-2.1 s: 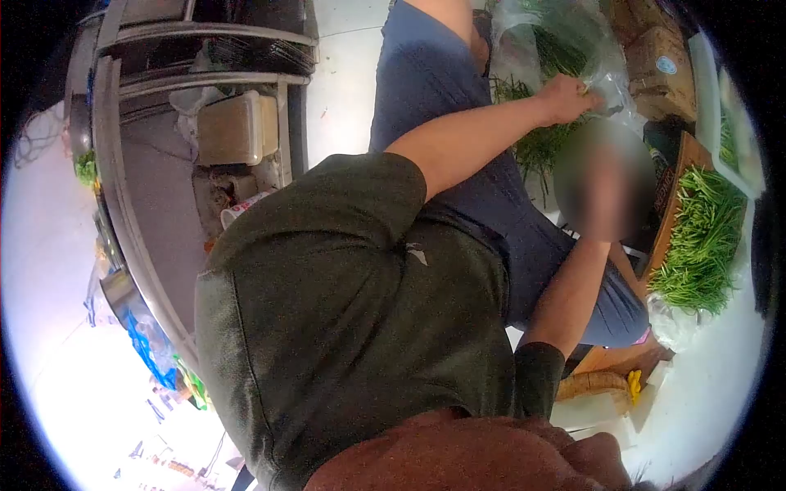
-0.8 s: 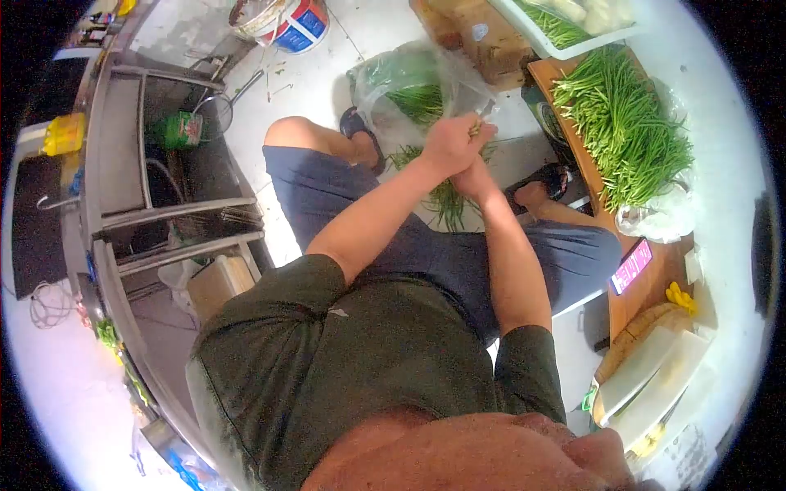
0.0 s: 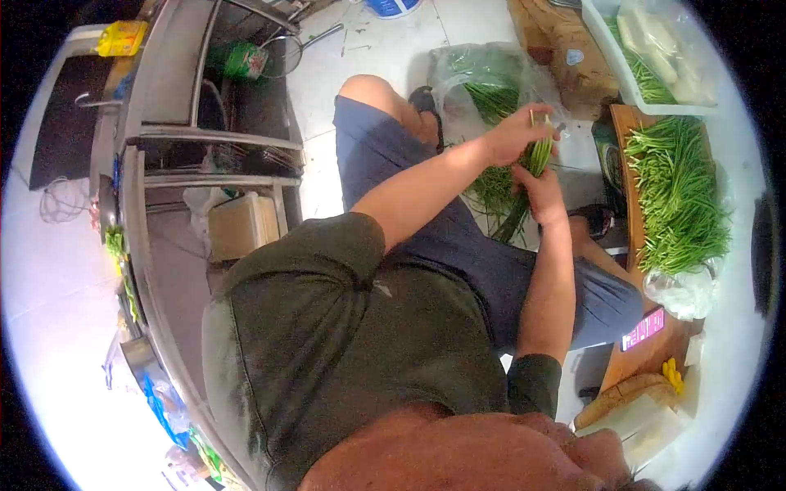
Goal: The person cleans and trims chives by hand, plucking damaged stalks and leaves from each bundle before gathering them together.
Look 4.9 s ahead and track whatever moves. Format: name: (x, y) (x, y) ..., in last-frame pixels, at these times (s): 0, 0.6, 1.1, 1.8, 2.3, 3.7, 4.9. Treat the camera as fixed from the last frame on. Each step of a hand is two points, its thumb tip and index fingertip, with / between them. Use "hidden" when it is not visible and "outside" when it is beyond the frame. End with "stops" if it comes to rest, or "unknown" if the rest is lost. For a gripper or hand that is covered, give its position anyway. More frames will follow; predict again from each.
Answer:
left hand: (547, 124)/(554, 126) (539, 143)/(541, 138) (537, 135)/(540, 129) (540, 117)/(542, 124) (524, 115)/(534, 130) (611, 120)/(606, 111) (482, 130)/(480, 127)
right hand: (517, 167)/(517, 171) (529, 173)/(526, 165) (519, 167)/(517, 165) (509, 174)/(508, 175) (506, 177)/(505, 178) (530, 142)/(544, 106) (688, 195)/(693, 167)

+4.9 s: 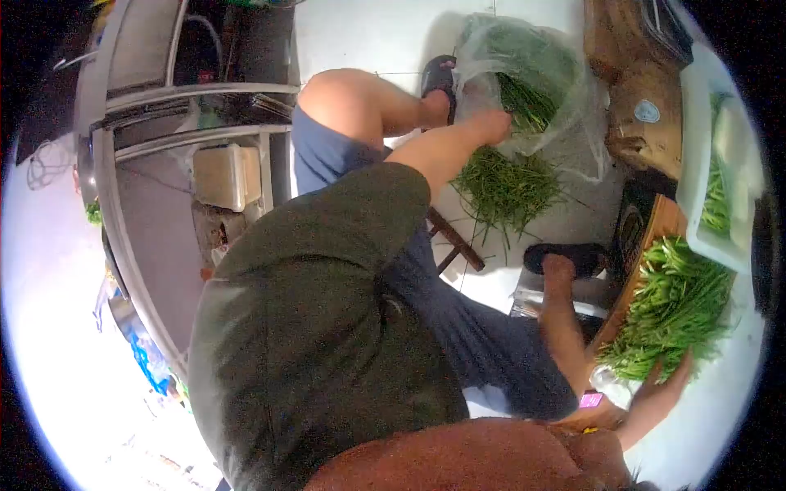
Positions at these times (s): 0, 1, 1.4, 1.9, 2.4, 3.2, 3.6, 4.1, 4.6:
bundle of green chives: hidden hidden hidden hidden (538, 112) (547, 107) (549, 106) (570, 86) (552, 250)
left hand: (498, 135)/(498, 130) (566, 118)/(580, 104) (552, 112)/(556, 101) (548, 110)/(557, 105) (548, 113)/(559, 109) (550, 107)/(565, 100) (559, 104)/(566, 93) (596, 66)/(588, 69) (614, 213)/(609, 217)
right hand: (668, 363)/(693, 344) (596, 285)/(622, 256) (592, 288)/(621, 259) (592, 284)/(621, 258) (602, 284)/(627, 257) (597, 277)/(623, 254) (606, 275)/(629, 243) (611, 270)/(636, 243) (574, 223)/(606, 192)

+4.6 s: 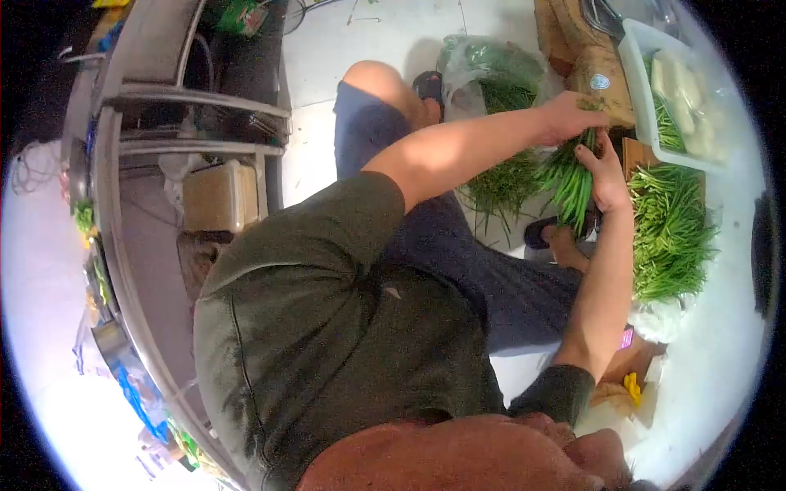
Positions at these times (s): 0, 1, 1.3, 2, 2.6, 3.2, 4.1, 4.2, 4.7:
bundle of green chives: (574, 169) (564, 180) (563, 181) (545, 171) (529, 190) (532, 209) (561, 221) (563, 224) (539, 208)
left hand: (607, 118)/(604, 127) (587, 120)/(574, 123) (592, 131)/(574, 131) (579, 131)/(563, 128) (575, 151)/(554, 144) (548, 179)/(544, 174) (544, 162)/(541, 162) (541, 162)/(539, 157) (544, 180)/(544, 178)
right hand: (581, 147)/(593, 127) (550, 172)/(559, 173) (546, 174)/(553, 178) (533, 160)/(563, 138) (528, 176)/(540, 157) (541, 188)/(541, 179) (573, 203)/(578, 200) (585, 207)/(590, 205) (541, 185)/(550, 179)

